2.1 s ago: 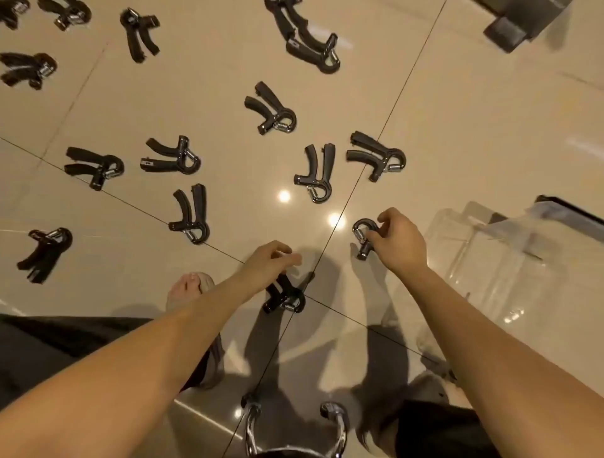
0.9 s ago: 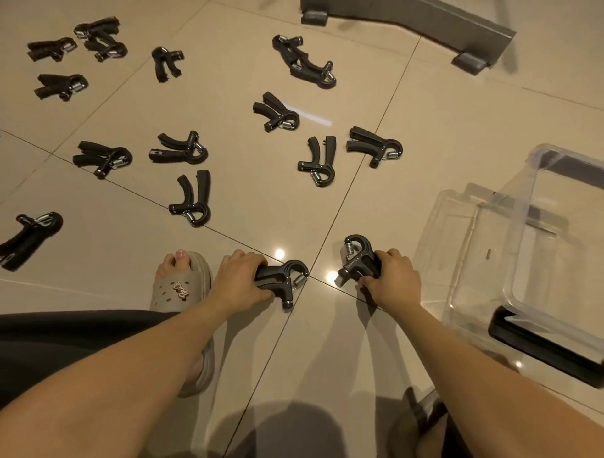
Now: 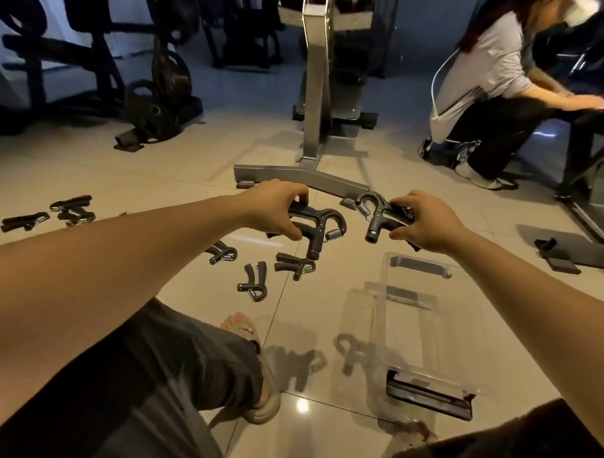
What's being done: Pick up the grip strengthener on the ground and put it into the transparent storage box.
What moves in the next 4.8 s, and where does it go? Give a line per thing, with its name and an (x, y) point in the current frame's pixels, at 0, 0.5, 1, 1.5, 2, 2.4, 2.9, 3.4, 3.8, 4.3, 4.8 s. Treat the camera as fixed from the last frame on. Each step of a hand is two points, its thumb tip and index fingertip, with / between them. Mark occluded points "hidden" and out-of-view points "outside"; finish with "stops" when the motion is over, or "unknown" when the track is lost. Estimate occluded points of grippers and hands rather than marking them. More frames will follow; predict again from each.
black grip strengthener: (385, 217) (416, 262) (401, 303) (396, 309) (404, 300) stops
black grip strengthener: (314, 227) (354, 240) (377, 255) (378, 259) (379, 246) (377, 231) (383, 249) (394, 246) (408, 257) (406, 329) (399, 332)
left hand: (302, 237)/(306, 207) (342, 249)/(346, 230) (364, 265)/(366, 251) (368, 270)/(369, 255) (371, 259)/(369, 243) (376, 246)/(366, 231) (384, 227)/(379, 224) (376, 238)/(371, 240) (394, 256)/(386, 257) (389, 295)/(390, 259) (389, 294)/(392, 257)
right hand: (387, 234)/(390, 202) (423, 279)/(421, 258) (414, 316)/(408, 306) (407, 318)/(401, 302) (416, 274)/(416, 272) (390, 234)/(393, 243) (396, 251)/(391, 253) (389, 252)/(407, 237) (409, 276)/(413, 258) (408, 340)/(417, 334) (408, 344)/(408, 334)

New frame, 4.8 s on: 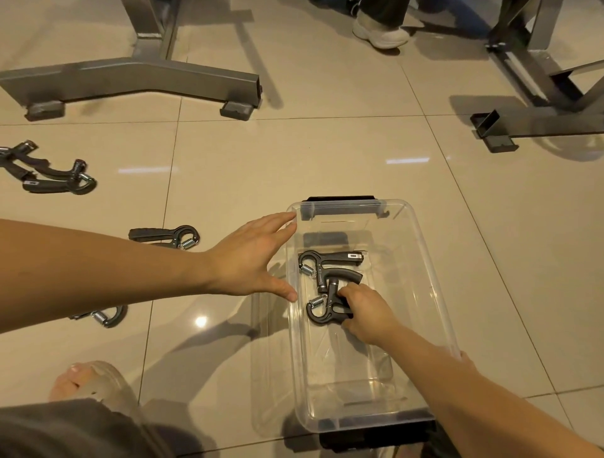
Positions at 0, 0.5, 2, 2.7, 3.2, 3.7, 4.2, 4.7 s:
black grip strengthener: (330, 305) (330, 307) hidden hidden hidden (341, 316) stops
black grip strengthener: (166, 238) (166, 238) (159, 250) (170, 272) (172, 270) (205, 219) (369, 304) (337, 360)
black grip strengthener: (104, 314) (104, 314) (111, 296) (117, 305) (117, 307) (135, 267) (274, 279) (286, 277)
left hand: (301, 297)/(299, 218) (299, 295)/(298, 216) (110, 316)/(105, 270) (108, 327)/(104, 299) (104, 331)/(110, 299) (138, 291)/(125, 252) (263, 298)/(256, 262) (275, 297)/(272, 263)
right hand: (343, 319)/(342, 304) (335, 301)/(337, 281) (169, 257)/(189, 235) (200, 262)/(177, 257) (198, 276)/(199, 253) (240, 235)/(252, 197) (369, 323)/(386, 294) (345, 382)/(355, 350)

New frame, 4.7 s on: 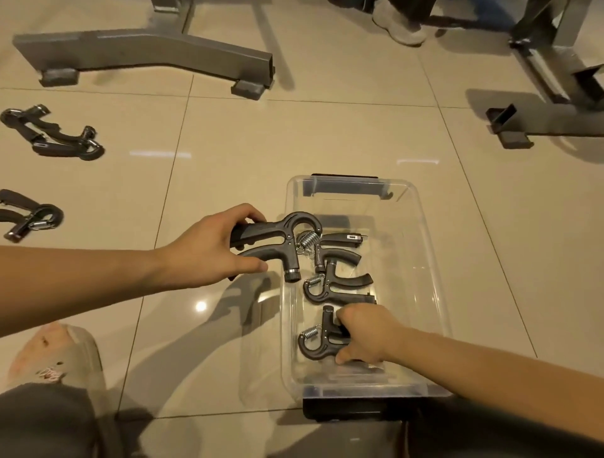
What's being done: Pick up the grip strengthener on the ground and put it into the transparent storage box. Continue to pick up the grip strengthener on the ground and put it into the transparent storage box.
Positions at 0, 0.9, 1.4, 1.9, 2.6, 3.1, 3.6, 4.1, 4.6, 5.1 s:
black grip strengthener: (328, 338) (345, 348) (345, 348) (345, 348) (345, 348) hidden hidden hidden hidden hidden
black grip strengthener: (280, 243) (311, 211) (346, 283) (338, 253) (332, 316) (327, 340) (335, 342) stops
left hand: (268, 263)/(267, 230) (307, 235)/(296, 196) (322, 223)/(325, 217) (300, 221)/(299, 243) (300, 335)/(303, 224) (297, 335)/(301, 225) (294, 331)/(299, 225) (29, 241)/(31, 176) outside outside
right hand: (334, 360)/(348, 331) (339, 241)/(330, 242) (361, 242)/(355, 258) (338, 290)/(345, 246) (346, 340)/(347, 304) (348, 346)/(338, 321) (326, 325)/(329, 294) (97, 195)/(113, 151) outside (16, 153)/(30, 138)

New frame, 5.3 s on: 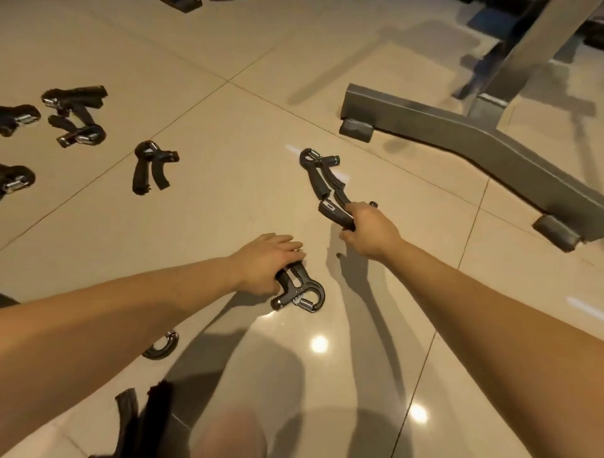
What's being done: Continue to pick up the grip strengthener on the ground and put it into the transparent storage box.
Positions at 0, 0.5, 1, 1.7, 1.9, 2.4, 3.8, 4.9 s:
black grip strengthener: (343, 212) (338, 236) (379, 282) (478, 347) outside outside outside outside
black grip strengthener: (298, 288) (305, 282) (290, 293) (372, 351) (475, 430) outside outside outside
left hand: (277, 287)/(302, 257) (288, 295)/(290, 266) (274, 316)/(272, 285) (379, 397)/(355, 356) outside/(468, 453) outside outside outside
right hand: (343, 231)/(348, 219) (352, 250)/(344, 229) (363, 293)/(390, 275) (502, 395)/(519, 368) outside outside outside outside

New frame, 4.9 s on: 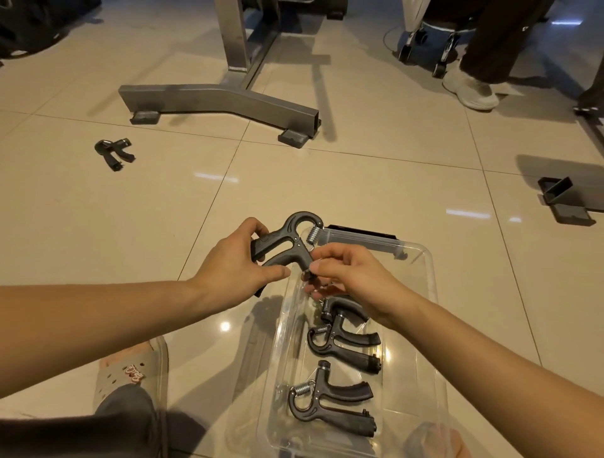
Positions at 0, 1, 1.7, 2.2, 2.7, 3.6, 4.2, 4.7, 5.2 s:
black grip strengthener: (288, 247) (310, 250) (334, 336) (334, 337) (327, 347) stops
left hand: (292, 268)/(270, 240) (282, 241)/(279, 241) (283, 370)/(302, 264) (283, 370)/(301, 263) (272, 372)/(284, 278) outside outside outside outside
right hand: (311, 269)/(307, 262) (311, 280)/(326, 238) (350, 358)/(353, 329) (351, 355)/(355, 329) (328, 327)/(338, 305) outside outside outside outside

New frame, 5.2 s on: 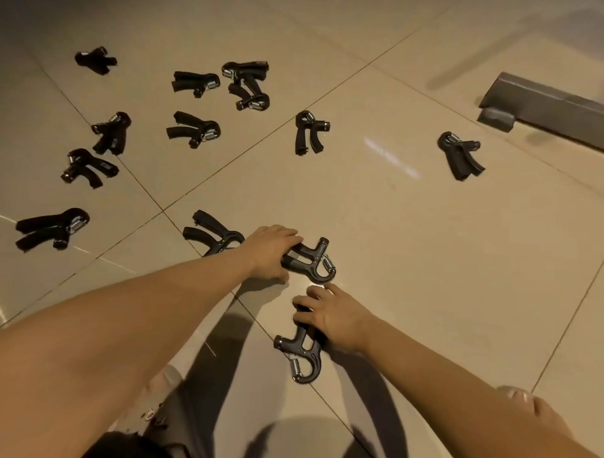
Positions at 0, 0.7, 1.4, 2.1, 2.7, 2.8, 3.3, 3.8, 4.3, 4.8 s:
black grip strengthener: (301, 348) (321, 319) (465, 408) hidden hidden hidden outside outside outside hidden
black grip strengthener: (310, 261) (291, 260) (343, 324) hidden hidden hidden hidden outside outside outside
left hand: (290, 278)/(301, 236) (279, 283)/(273, 257) (343, 375)/(303, 297) unknown
right hand: (323, 343)/(301, 320) (339, 342)/(341, 313) (480, 395)/(476, 333) unknown

